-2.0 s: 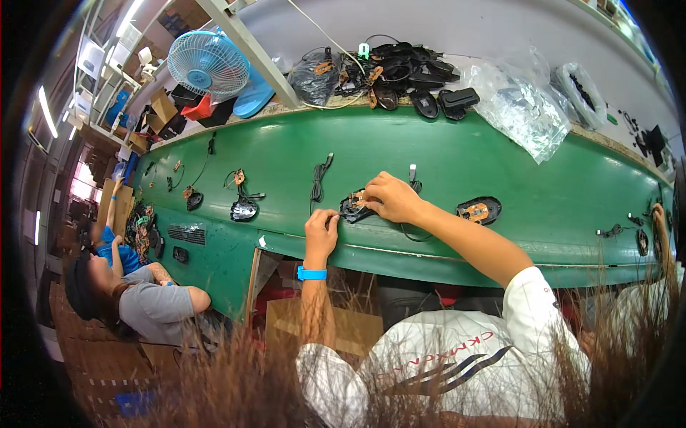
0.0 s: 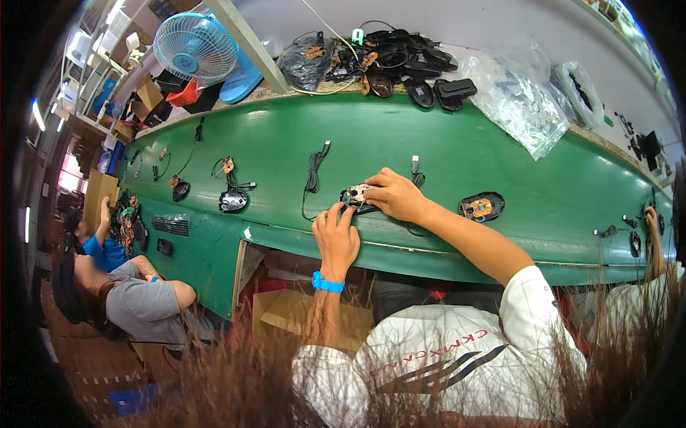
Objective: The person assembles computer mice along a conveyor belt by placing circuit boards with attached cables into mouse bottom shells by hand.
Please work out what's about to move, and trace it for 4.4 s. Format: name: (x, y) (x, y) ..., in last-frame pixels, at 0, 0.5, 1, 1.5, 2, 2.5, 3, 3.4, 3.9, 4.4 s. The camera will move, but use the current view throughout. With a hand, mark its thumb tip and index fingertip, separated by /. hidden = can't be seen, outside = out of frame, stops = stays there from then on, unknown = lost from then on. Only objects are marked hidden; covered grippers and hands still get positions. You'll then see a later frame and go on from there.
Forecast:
orange circuit board with USB cable: (359, 194) (354, 200) (359, 202) (367, 204) (377, 203) (375, 206) (380, 206) (381, 202) (379, 205) (389, 203)
black mouse bottom shell: (361, 200) (361, 203) (364, 204) (370, 203) (378, 204) (377, 203) (381, 204) (384, 200) (385, 200) (391, 199)
left hand: (348, 227)/(352, 207) (348, 228)/(354, 210) (345, 230)/(352, 210) (358, 213)/(360, 201) (364, 209)/(365, 206) (366, 210)/(368, 205) (369, 218)/(371, 208) (375, 217)/(375, 205) (376, 218)/(377, 206) (381, 218)/(382, 207)
right hand: (369, 203)/(364, 196) (366, 208)/(359, 204) (375, 207)/(370, 206) (381, 213)/(372, 209) (397, 217)/(386, 207) (396, 217)/(380, 204) (403, 220)/(390, 208) (393, 220)/(388, 212) (392, 219)/(383, 212) (400, 214)/(395, 209)

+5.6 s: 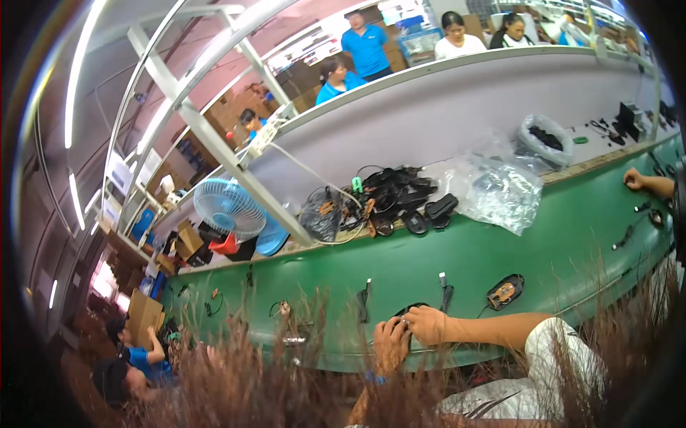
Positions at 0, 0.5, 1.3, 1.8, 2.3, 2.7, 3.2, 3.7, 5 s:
orange circuit board with USB cable: hidden (408, 318) (403, 317) (410, 320) (420, 324) stops
black mouse bottom shell: (411, 312) (409, 313) (407, 314) (415, 318) (424, 322) stops
left hand: (408, 332)/(406, 322) (405, 331)/(405, 323) (398, 333)/(399, 323) (404, 342)/(404, 326) (403, 355)/(398, 336) (430, 352)/(427, 336) (428, 352)/(426, 338) (426, 352)/(424, 340) (424, 352)/(422, 344)
right hand: (415, 335)/(413, 328) (423, 334)/(410, 323) (504, 336)/(505, 328) (510, 340)/(509, 334) (519, 339)/(519, 333) (524, 334)/(525, 330) stops

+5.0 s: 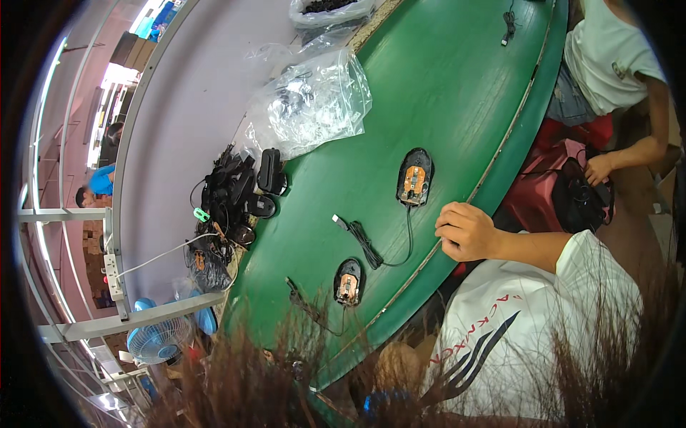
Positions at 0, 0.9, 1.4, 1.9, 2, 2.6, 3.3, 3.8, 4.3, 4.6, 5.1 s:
small clear plastic lens: hidden hidden hidden hidden hidden hidden hidden hidden (385, 287) (369, 306) (302, 369)
left hand: (368, 318)/(361, 312) (369, 321)/(364, 316) (373, 322)/(370, 318) (357, 309)/(359, 307) (361, 307)/(362, 307) (359, 297)/(359, 297) (363, 297)/(362, 299) (377, 299)/(372, 297) (395, 283)/(387, 278) (373, 305)/(367, 301) (304, 363)/(301, 364)
right hand: (447, 236)/(445, 235) (447, 235)/(444, 234) (448, 236)/(445, 235) (371, 101)/(364, 98) (357, 105)/(346, 97) (350, 109)/(343, 99) (368, 54)/(359, 50) (396, 268)/(389, 268) (393, 284)/(384, 282) (405, 295)/(396, 296) (417, 298)/(414, 299)

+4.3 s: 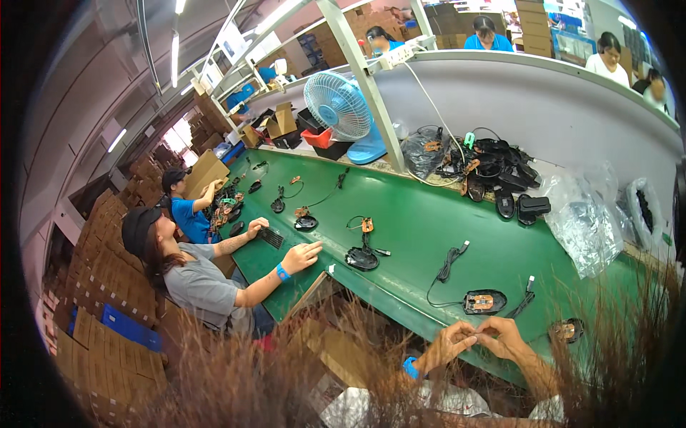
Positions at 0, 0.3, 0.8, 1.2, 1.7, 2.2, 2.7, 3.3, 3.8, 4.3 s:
small clear plastic lens: (475, 333) (455, 323) (350, 261) (362, 260) stops
orange circuit board with USB cable: (367, 226) (367, 226) (367, 226) (367, 226) (367, 226) (367, 226) (367, 226) (378, 225) (355, 207) (348, 232)
left hand: (472, 339)/(474, 331) (450, 325)/(451, 319) (349, 260)/(345, 257) (360, 261)/(356, 257) (360, 261)/(356, 261) (358, 259)/(355, 260) (355, 258)/(351, 245) (385, 231)/(368, 219) (354, 209)/(352, 205) (346, 229)/(341, 225)
right hand: (476, 339)/(477, 331) (469, 351)/(468, 344) (464, 362)/(464, 360) stops

